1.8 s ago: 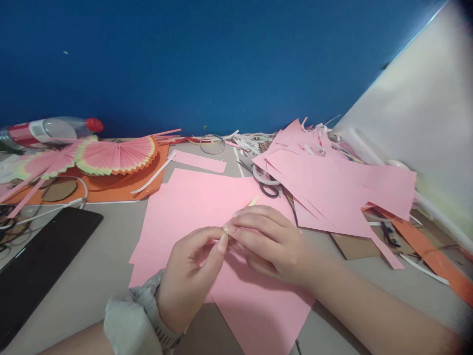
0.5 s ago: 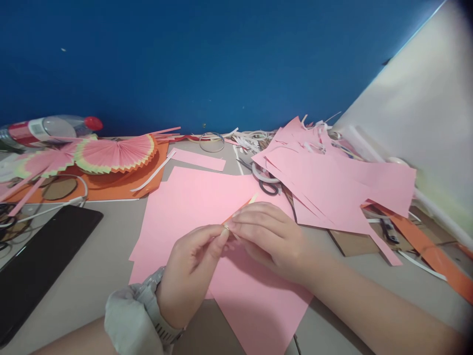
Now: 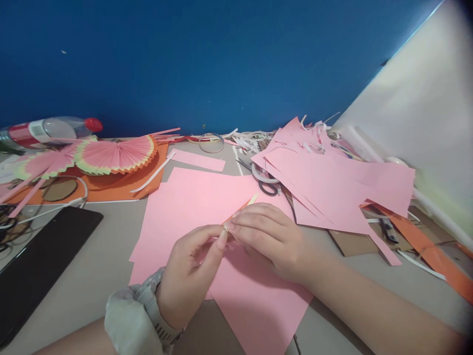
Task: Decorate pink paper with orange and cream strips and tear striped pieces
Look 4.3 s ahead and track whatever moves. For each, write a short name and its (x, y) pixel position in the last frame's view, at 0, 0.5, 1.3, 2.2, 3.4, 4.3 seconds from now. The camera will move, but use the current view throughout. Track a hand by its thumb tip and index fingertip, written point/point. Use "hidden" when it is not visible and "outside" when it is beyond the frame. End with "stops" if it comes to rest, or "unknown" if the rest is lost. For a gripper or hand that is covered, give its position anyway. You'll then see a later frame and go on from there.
cream paper strip: (251, 202) (250, 204) (230, 233) (244, 210) (260, 202) (285, 203)
left hand: (226, 235)/(237, 236) (225, 242)/(235, 246) (231, 241)/(240, 240) (226, 240)/(234, 249) unknown
right hand: (242, 239)/(230, 236) (236, 244)/(229, 243) (239, 239)/(231, 239) (252, 205)/(248, 205) (291, 172)/(287, 177) (298, 177)/(292, 183)

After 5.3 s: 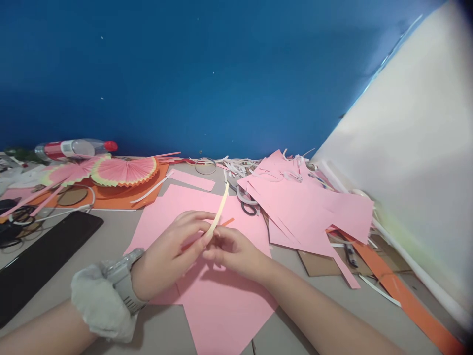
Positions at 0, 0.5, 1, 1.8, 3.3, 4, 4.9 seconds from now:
cream paper strip: (220, 209) (215, 213) (235, 202) (205, 220) (193, 241) (209, 238) (203, 244)
pink paper sheet with orange stripe: (225, 281) (225, 281) (226, 269) (211, 260) (203, 246) (203, 246) (196, 243)
left hand: (210, 236)/(223, 237) (198, 224)/(209, 207) outside/(213, 284) (186, 347)/(188, 271) outside/(184, 284) outside/(185, 286) (158, 321)/(179, 286)
right hand: (205, 252)/(205, 249) (203, 243)/(207, 249) (217, 218)/(222, 219) (188, 246)/(189, 249) (180, 264)/(180, 272) (186, 268)/(190, 274) (185, 272)/(183, 273)

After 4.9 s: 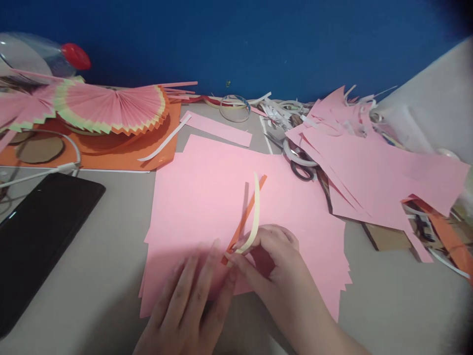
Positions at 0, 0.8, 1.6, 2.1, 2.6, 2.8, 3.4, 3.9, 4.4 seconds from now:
cream paper strip: (256, 219) (272, 233) (268, 254) (259, 227) (248, 226) (245, 226) (243, 226) stops
left hand: (211, 308)/(231, 271) (225, 320)/(216, 283) unknown
right hand: (236, 253)/(237, 257) (251, 259)/(234, 264) (243, 296)/(245, 309) (234, 259)/(239, 267) (229, 261)/(238, 273) (228, 262)/(237, 275) (226, 262)/(237, 279) (228, 261)/(246, 276) (228, 262)/(240, 274)

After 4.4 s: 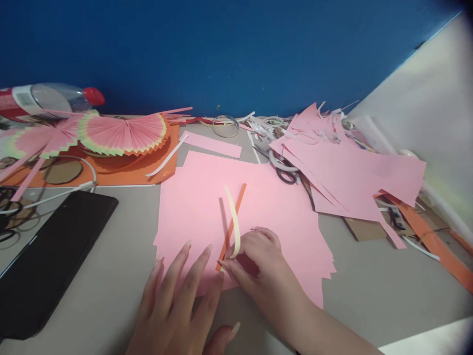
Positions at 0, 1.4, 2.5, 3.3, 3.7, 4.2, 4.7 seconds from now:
cream paper strip: (236, 227) (233, 227) (235, 228) (231, 233) (248, 234) (233, 227) (242, 221)
left hand: (220, 316)/(223, 273) (224, 320)/(223, 275) (239, 334)/(225, 268) (249, 347)/(229, 267) (248, 340)/(229, 264) (244, 342)/(229, 267) (243, 336)/(225, 267)
right hand: (226, 258)/(237, 267) (230, 252)/(235, 263) (232, 252)/(234, 262) (241, 265)/(236, 263) (236, 264)/(228, 238) (233, 243)/(239, 244) (237, 237)/(244, 244)

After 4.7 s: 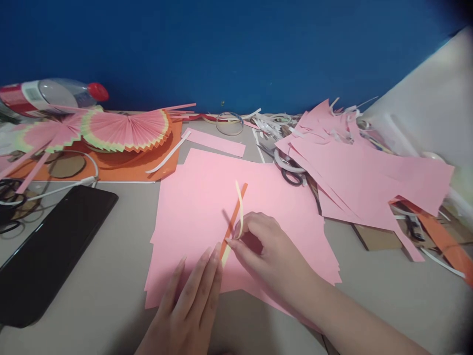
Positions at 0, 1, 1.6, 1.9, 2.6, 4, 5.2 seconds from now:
right hand: (235, 238)/(241, 247) (236, 232)/(243, 240) (240, 223)/(243, 231) (242, 221)/(246, 230) (243, 219)/(246, 230) (240, 221)/(246, 228) (248, 209)/(251, 215)

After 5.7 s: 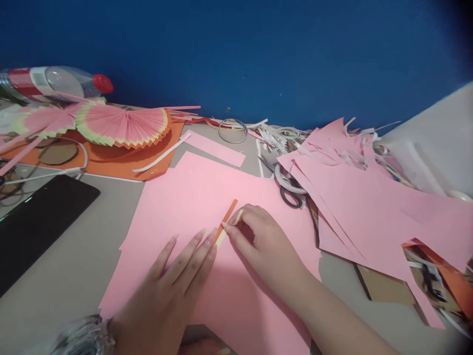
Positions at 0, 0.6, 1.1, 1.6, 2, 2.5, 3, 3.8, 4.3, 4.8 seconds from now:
pink paper sheet with orange stripe: (220, 248) (220, 248) (220, 248) (218, 263) (219, 264) (218, 267) stops
left hand: (221, 334)/(218, 253) (215, 333)/(222, 263) (220, 335)/(224, 261) (224, 351)/(228, 264) outside/(226, 262) (214, 347)/(226, 269) (224, 329)/(227, 260) (224, 331)/(227, 260) (224, 335)/(229, 260) (221, 332)/(229, 261)
right hand: (233, 226)/(235, 235) (230, 224)/(235, 233) (232, 222)/(238, 230) (231, 227)/(232, 238) (228, 224)/(225, 227) (233, 221)/(232, 227) (232, 222)/(232, 229) (232, 221)/(232, 223) (234, 216)/(235, 224) (230, 218)/(234, 211)

